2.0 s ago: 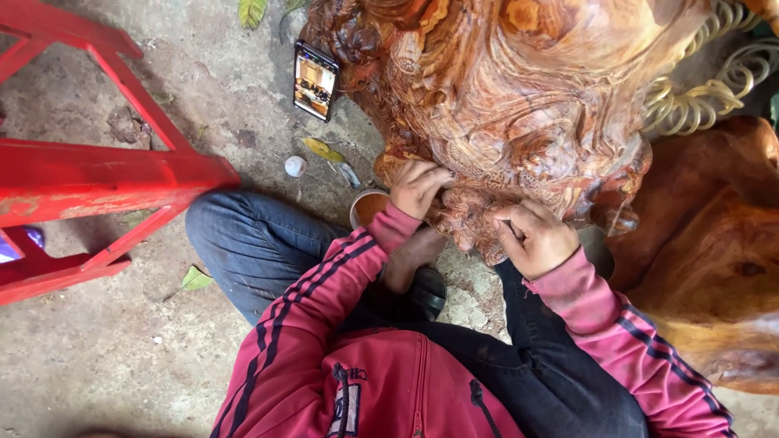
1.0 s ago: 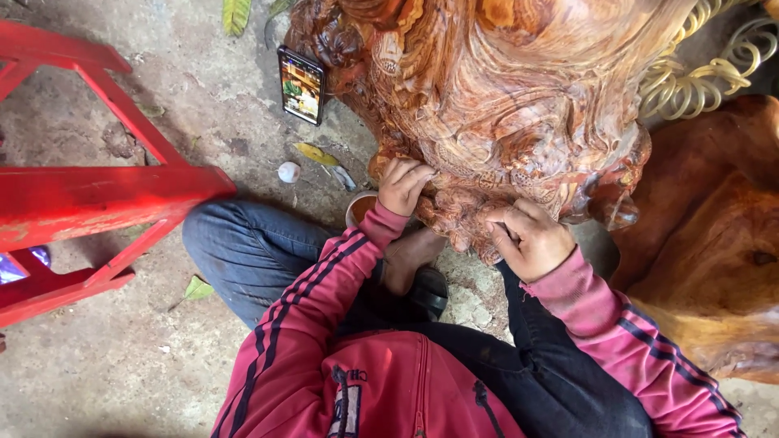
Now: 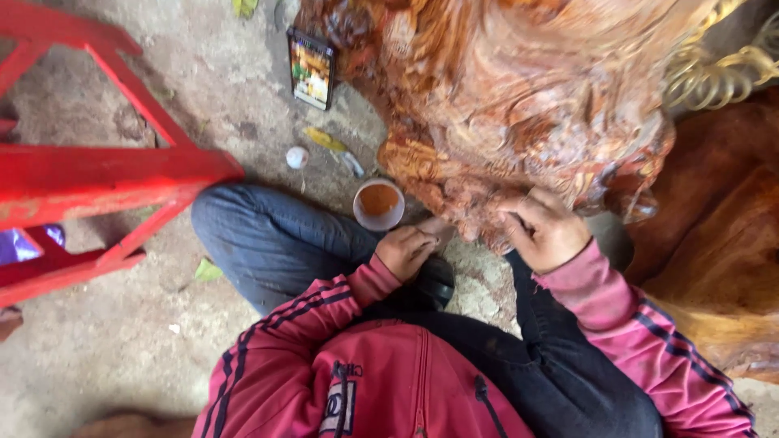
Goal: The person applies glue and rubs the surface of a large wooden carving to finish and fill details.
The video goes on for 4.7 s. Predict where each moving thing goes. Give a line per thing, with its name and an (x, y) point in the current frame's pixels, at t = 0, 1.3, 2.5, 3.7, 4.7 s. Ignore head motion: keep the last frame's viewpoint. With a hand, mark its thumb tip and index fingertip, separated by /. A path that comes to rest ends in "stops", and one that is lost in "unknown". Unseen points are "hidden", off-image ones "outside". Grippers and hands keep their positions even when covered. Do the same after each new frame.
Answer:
small white glue bottle: (297, 158) (297, 158) (297, 158) (297, 158) (397, 202)
left hand: (433, 245)/(433, 242) (385, 205)/(384, 204) (437, 163)/(428, 158) (317, 182)/(291, 176) (404, 213)/(396, 197)

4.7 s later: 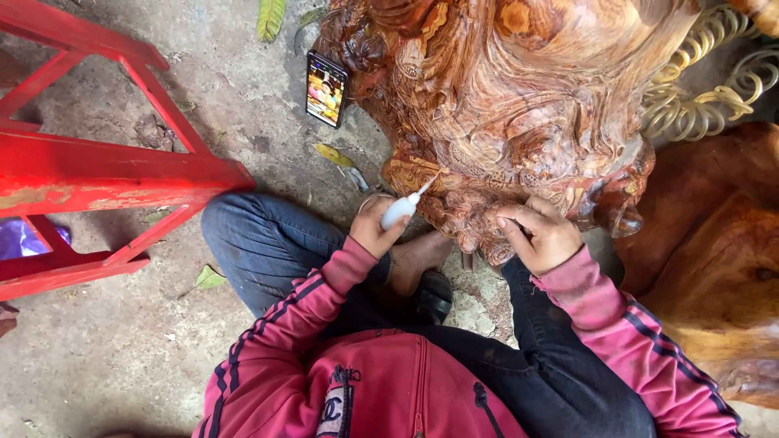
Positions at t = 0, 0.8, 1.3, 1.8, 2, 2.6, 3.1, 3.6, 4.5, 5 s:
small white glue bottle: (400, 211) (409, 208) (412, 207) (413, 206) (413, 205) (411, 205) (407, 206) (324, 179) (297, 163) (297, 163)
small folded sandpaper piece: (467, 260) (467, 260) (467, 260) (467, 260) (467, 260) (467, 260) (467, 260) (467, 260) (467, 260) (446, 251)
left hand: (407, 221)/(400, 205) (421, 217)/(410, 207) (423, 218)/(412, 207) (423, 215)/(412, 204) (423, 215)/(412, 203) (421, 215)/(410, 205) (418, 216)/(407, 207) (337, 179)/(322, 176) (410, 255)/(409, 243) (479, 262)/(481, 265)

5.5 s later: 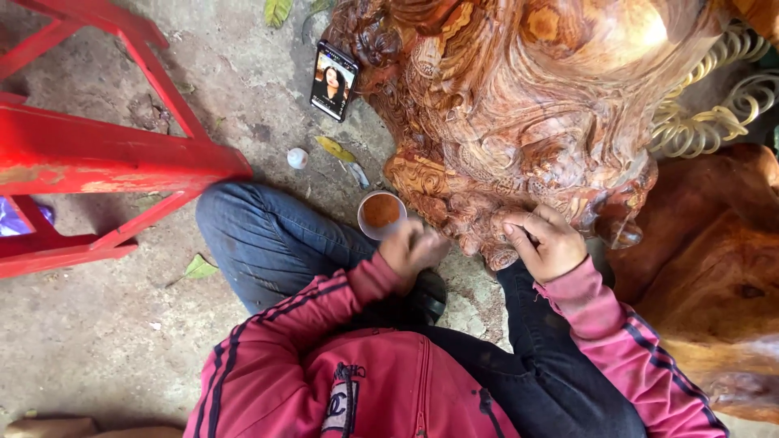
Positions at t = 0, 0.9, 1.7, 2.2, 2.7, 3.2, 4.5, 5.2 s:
small folded sandpaper piece: (426, 241) (452, 180) (455, 178) (449, 170) (426, 163) (451, 174) stops
left hand: (431, 237)/(423, 230) (447, 175)/(452, 172) (454, 178)/(452, 172) (443, 174)/(442, 168) (425, 164)/(430, 154) (444, 174)/(447, 171) stops

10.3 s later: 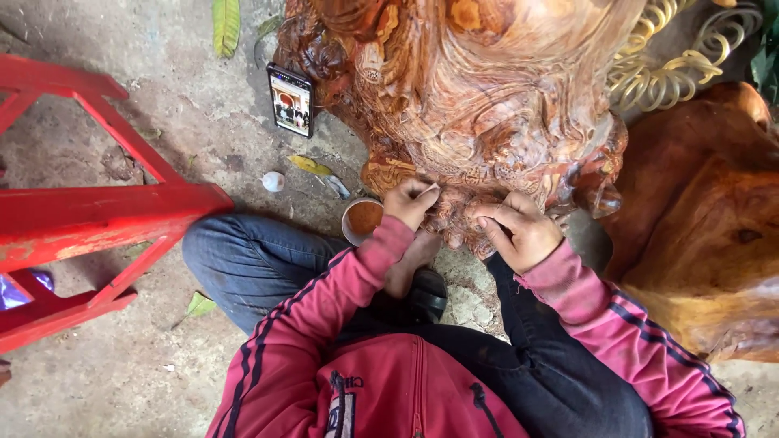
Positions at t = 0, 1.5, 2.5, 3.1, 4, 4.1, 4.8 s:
small folded sandpaper piece: (428, 190) (423, 193) (346, 149) (333, 159) (313, 137) (310, 137) (306, 133)
left hand: (442, 192)/(436, 192) (434, 195)/(430, 193) (353, 145)/(308, 111) (344, 155)/(302, 136) (317, 125)/(274, 103) (319, 124)/(277, 101) (319, 124)/(268, 94)

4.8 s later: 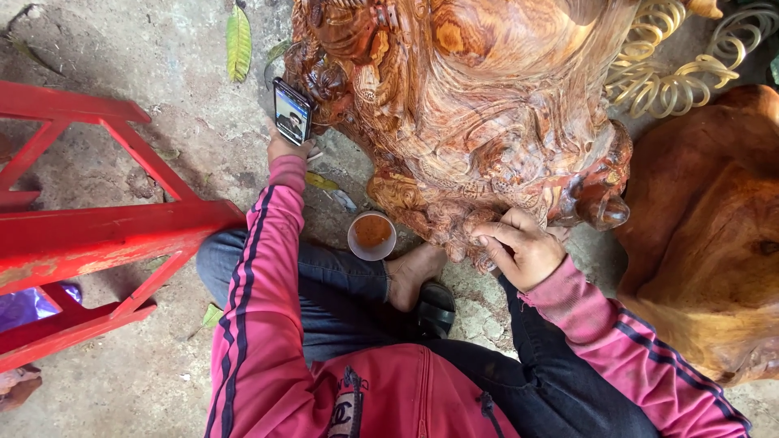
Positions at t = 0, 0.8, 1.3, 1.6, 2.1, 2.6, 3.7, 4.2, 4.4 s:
small folded sandpaper piece: (314, 153) (420, 224) (413, 227) (419, 222) (410, 222) (412, 211) hidden hidden hidden
left hand: (327, 144)/(278, 118) (423, 220)/(415, 214) (412, 218)/(411, 216) (423, 220)/(421, 214) (424, 231)/(410, 211) (418, 216)/(420, 208) stops

